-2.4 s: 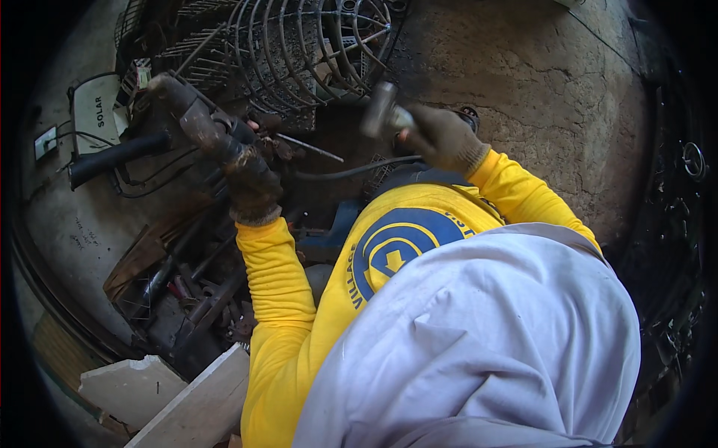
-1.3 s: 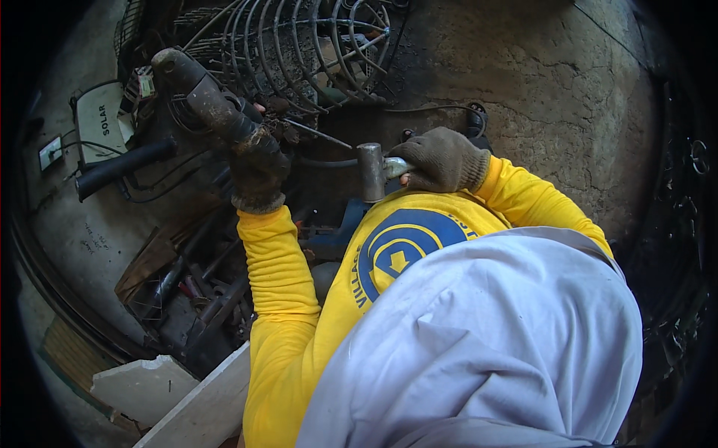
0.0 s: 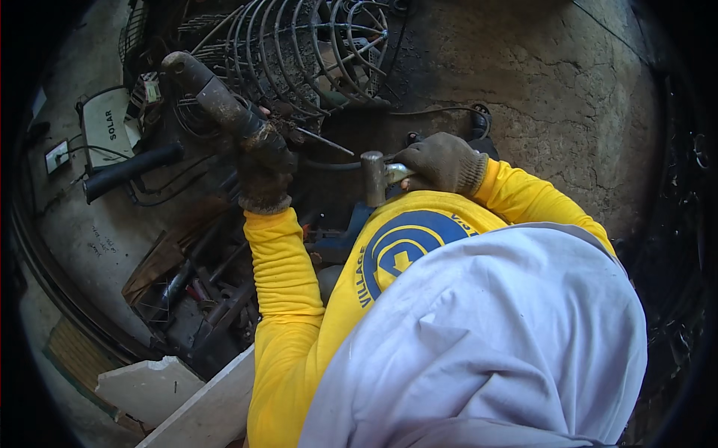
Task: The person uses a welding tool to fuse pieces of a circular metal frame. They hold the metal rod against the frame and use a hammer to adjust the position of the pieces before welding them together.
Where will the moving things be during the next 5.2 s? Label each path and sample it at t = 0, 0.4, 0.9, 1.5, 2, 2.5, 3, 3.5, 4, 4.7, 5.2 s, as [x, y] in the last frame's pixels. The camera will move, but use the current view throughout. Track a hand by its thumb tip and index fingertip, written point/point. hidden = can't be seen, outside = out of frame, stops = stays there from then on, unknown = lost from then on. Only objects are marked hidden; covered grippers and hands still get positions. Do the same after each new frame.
welding electrode holder: [228, 110] [227, 116] [242, 163] [300, 226] [331, 126] [356, 150] [378, 132] [378, 112] [374, 113] [368, 103] [367, 106]
small steel hammer: [389, 175] [397, 166] outside hidden hidden hidden hidden hidden hidden hidden hidden
thin metal rod: [316, 137] [314, 142] [325, 167] [386, 177] [430, 133] [365, 30] [368, 46] [355, 55] stops
left hand: [240, 135]/[255, 112] [251, 132]/[262, 116] [284, 174]/[274, 149] [308, 239]/[319, 201] [398, 120]/[356, 108] [390, 140]/[365, 125] [406, 102]/[389, 113] [406, 89]/[365, 95] [395, 93]/[372, 104] [381, 90]/[372, 97] [386, 102]/[367, 111]
right hand: [403, 184]/[401, 167] [410, 179]/[413, 162] outside outside [434, 109]/[412, 98] outside [435, 19]/[397, 23] [431, 18]/[390, 21] [437, 20]/[388, 24] [434, 21]/[390, 24] [441, 27]/[396, 30]

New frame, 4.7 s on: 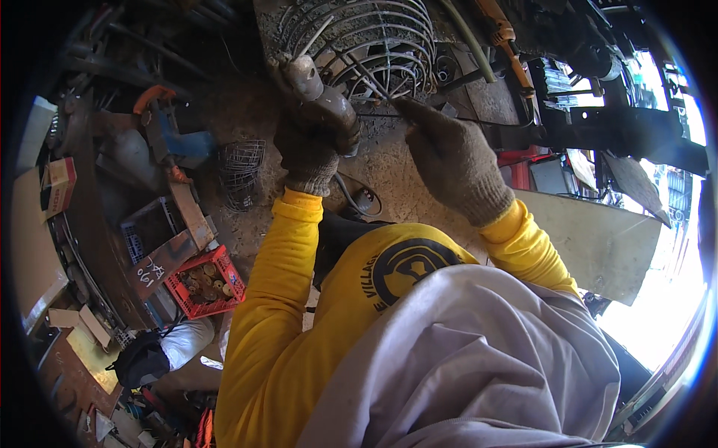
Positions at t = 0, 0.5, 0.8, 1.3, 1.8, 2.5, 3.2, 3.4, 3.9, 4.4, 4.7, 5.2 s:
welding electrode holder: [321, 101] [317, 101] [297, 110] [280, 119] [266, 113] [266, 108] [214, 145] [222, 141] [259, 118] [287, 109] [296, 111] [312, 98]
thin metal rod: [365, 76] [365, 77] [368, 77] [372, 85] [369, 84] [367, 85] [364, 87] [368, 88] [373, 87] [378, 89] [379, 87] [372, 81]
left hand: [336, 109]/[328, 103] [325, 116]/[312, 103] [333, 124]/[309, 97] [313, 147]/[295, 117] [309, 140]/[293, 118] [307, 152]/[288, 114] [258, 159]/[257, 149] [264, 156]/[265, 146] [277, 139]/[282, 125] [307, 137]/[302, 112] [321, 139]/[315, 110] [321, 116]/[316, 98]
right hand: [416, 135]/[403, 103] [412, 143]/[398, 109] [413, 142]/[402, 108] [412, 152]/[403, 116] [404, 151]/[395, 112] [402, 149]/[393, 112] [383, 158]/[380, 116] [390, 150]/[383, 115] [413, 152]/[404, 114] [416, 150]/[409, 117] [415, 147]/[408, 117] [417, 138]/[406, 108]

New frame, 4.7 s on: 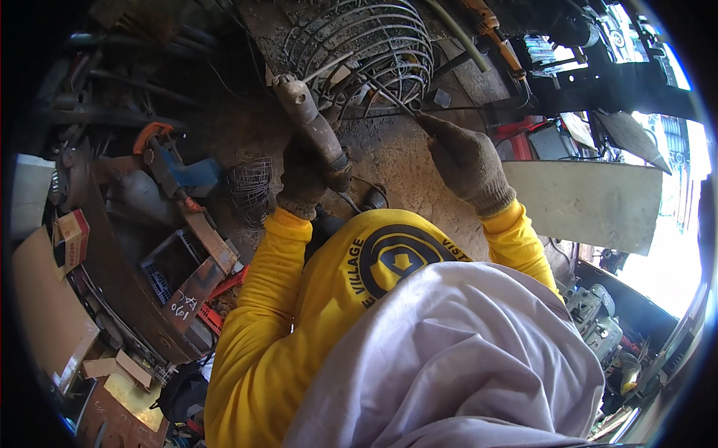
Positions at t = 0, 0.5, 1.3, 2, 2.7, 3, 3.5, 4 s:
welding electrode holder: [313, 128] [323, 112] [345, 120] [347, 121] [316, 130] [271, 164] [249, 162] [242, 151]
left hand: [342, 151]/[330, 124] [335, 129]/[326, 112] [362, 143]/[336, 121] [363, 142]/[334, 122] [339, 147]/[324, 129] [285, 171]/[290, 167] [268, 187]/[268, 175] [271, 177]/[268, 162]

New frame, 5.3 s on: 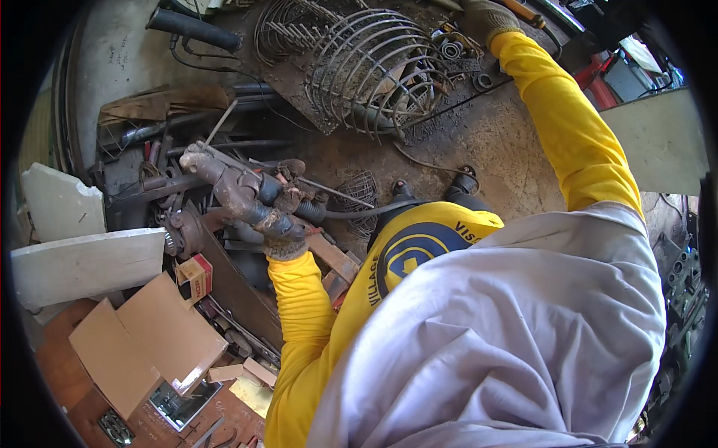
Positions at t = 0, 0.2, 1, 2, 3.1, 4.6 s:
welding electrode holder: [238, 193] [234, 153] [287, 43] [301, 34] stops
small steel hammer: hidden hidden [370, 172] [354, 182] [359, 152] [385, 164]
thin metal rod: [316, 185] [308, 157] hidden hidden hidden hidden
left hand: [280, 198]/[287, 167] [277, 160]/[288, 133] [306, 76]/[309, 55] [304, 62]/[313, 51] [300, 62]/[314, 49] [307, 70]/[317, 48]
right hand: [470, 17]/[472, 7] [465, 11]/[469, 4] [364, 189]/[381, 168] [351, 194]/[363, 174] [342, 176]/[360, 163] [372, 177]/[387, 172]

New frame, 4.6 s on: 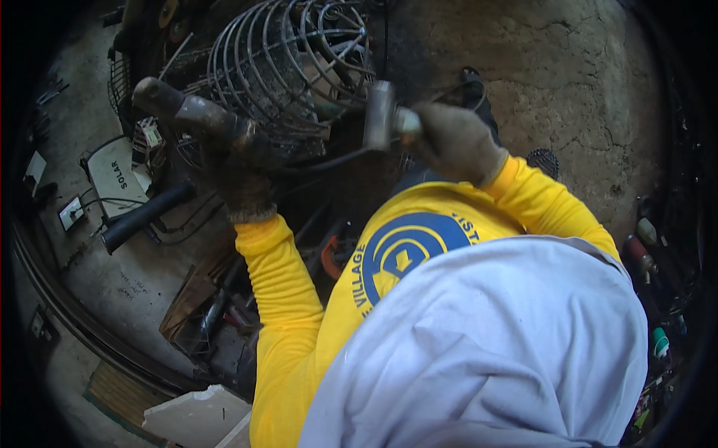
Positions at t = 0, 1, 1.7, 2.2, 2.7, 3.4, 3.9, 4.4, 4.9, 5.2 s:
welding electrode holder: [205, 119] [206, 113] [210, 116] [209, 112] [208, 114] [211, 114] [213, 114] [225, 112] [261, 202] [309, 225]
small steel hammer: [398, 121] [382, 165] [391, 139] [399, 148] [399, 156] [395, 123] [397, 139] [446, 89] outside outside
thin metal rod: hidden hidden hidden hidden hidden hidden hidden hidden [343, 167] [385, 165]
left hand: [240, 135]/[226, 113] [212, 132]/[226, 118] [240, 131]/[230, 118] [223, 135]/[225, 119] [245, 135]/[227, 115] [249, 135]/[231, 115] [248, 136]/[233, 116] [252, 131]/[234, 112] [303, 176]/[286, 172] [352, 193]/[331, 197]
right hand: [402, 144]/[409, 126] [398, 177]/[389, 155] [405, 161]/[399, 137] [407, 164]/[403, 142] [408, 171]/[401, 149] [405, 152]/[405, 133] [408, 155]/[408, 135] [447, 111]/[450, 88] outside outside

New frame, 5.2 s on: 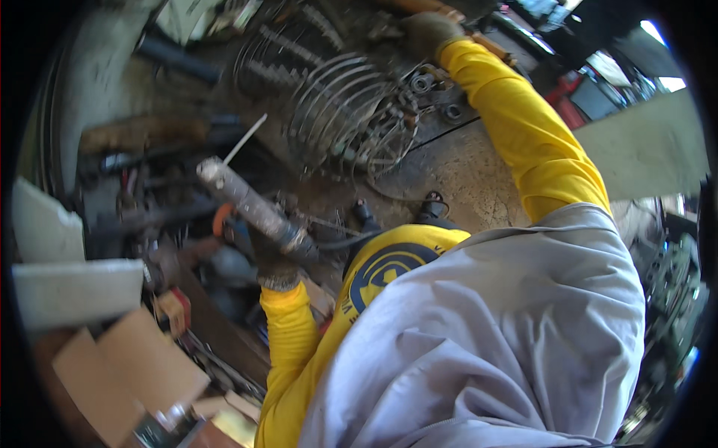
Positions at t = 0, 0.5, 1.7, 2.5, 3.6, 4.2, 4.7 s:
welding electrode holder: [254, 207] [294, 196] [344, 196] [359, 188] [352, 193] [324, 239] [322, 249]
thin metal rod: [323, 223] [360, 216] [379, 150] [373, 161] [383, 158] [378, 161] [379, 164]
left hand: [292, 217]/[280, 206] [333, 211]/[318, 193] [377, 194]/[349, 176] [381, 183]/[369, 176] [372, 187]/[348, 177] [333, 243]/[335, 233] [337, 246]/[338, 240]
right hand: [404, 35]/[409, 24] [378, 236]/[366, 208] [433, 158]/[417, 144] [434, 180]/[411, 160] [434, 188]/[415, 166] [429, 191]/[411, 167] [425, 193]/[408, 169]

